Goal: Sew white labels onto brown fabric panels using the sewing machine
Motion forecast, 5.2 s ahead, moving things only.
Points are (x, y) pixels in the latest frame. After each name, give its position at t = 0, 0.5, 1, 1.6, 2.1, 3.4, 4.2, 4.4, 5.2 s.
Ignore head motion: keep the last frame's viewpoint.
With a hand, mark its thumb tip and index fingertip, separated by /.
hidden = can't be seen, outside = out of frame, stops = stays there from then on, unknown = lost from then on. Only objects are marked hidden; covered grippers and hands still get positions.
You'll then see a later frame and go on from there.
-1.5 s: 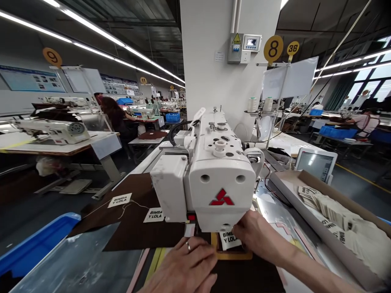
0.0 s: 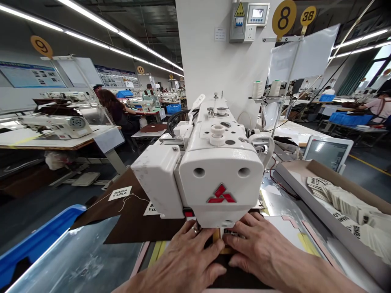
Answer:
white BIMBA Y LOLA label: (231, 236) (230, 235) (224, 234) (223, 235) (224, 236) hidden (228, 235) stops
left hand: (221, 266)/(228, 248) (212, 273)/(231, 248) (214, 275)/(229, 246) (211, 284)/(230, 249) (210, 280)/(226, 248) (211, 282)/(232, 250) (200, 282)/(215, 244) stops
right hand: (228, 261)/(223, 246) (228, 268)/(223, 249) (226, 275)/(215, 240) (228, 273)/(215, 240) (228, 276)/(217, 240) (227, 281)/(221, 250) (230, 271)/(220, 243) stops

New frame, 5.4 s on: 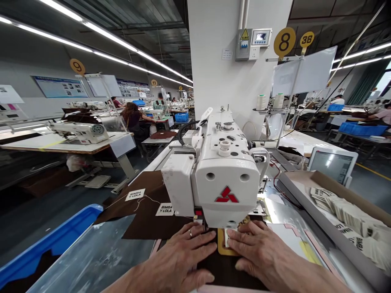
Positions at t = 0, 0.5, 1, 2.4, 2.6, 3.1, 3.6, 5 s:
white BIMBA Y LOLA label: (231, 238) (231, 238) (231, 238) (228, 229) (228, 230) (216, 238) (216, 237) (220, 235)
brown fabric panel: (227, 256) (227, 256) (227, 257) (226, 243) (227, 243) (210, 257) (209, 257) (222, 254)
left hand: (205, 278)/(219, 247) (206, 279)/(220, 248) (205, 280)/(220, 247) (208, 255)/(219, 237) (209, 254)/(220, 236) (182, 280)/(195, 248) (204, 259)/(207, 252) (216, 272)/(229, 243)
right hand: (235, 266)/(223, 245) (233, 266)/(224, 244) (234, 267)/(222, 244) (234, 245)/(225, 236) (235, 245)/(225, 236) (234, 281)/(223, 253) (232, 282)/(220, 253) (227, 279)/(223, 252)

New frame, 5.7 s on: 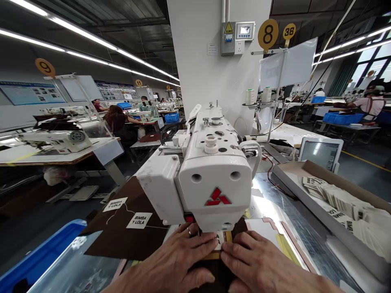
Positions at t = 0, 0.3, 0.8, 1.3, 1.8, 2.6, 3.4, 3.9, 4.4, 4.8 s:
white BIMBA Y LOLA label: (216, 240) (216, 241) (212, 241) (211, 239) (212, 240) (211, 230) (229, 240) (228, 249) outside outside
brown fabric panel: (219, 261) (217, 262) (222, 257) (223, 256) (224, 258) (223, 242) (227, 258) (226, 266) outside outside
left hand: (206, 277)/(223, 246) (206, 277)/(223, 248) (207, 282)/(224, 247) (203, 277)/(221, 246) (206, 273)/(221, 247) (208, 256)/(218, 230) (192, 279)/(203, 266) (192, 283)/outside outside outside
right hand: (226, 290)/(221, 261) (229, 287)/(224, 259) (262, 273)/(252, 255) unknown

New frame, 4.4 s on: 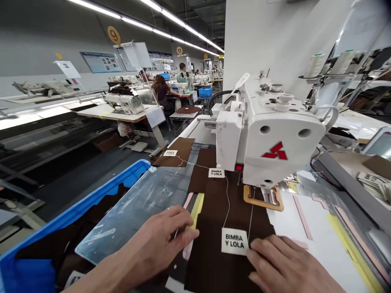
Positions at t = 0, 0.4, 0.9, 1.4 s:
left hand: (195, 233)/(191, 240) (216, 230)/(203, 241) (228, 248)/(214, 248) (221, 253)/(214, 252)
right hand: (253, 268)/(243, 253) (235, 263)/(229, 246) (234, 259)/(231, 248) (230, 262)/(230, 250)

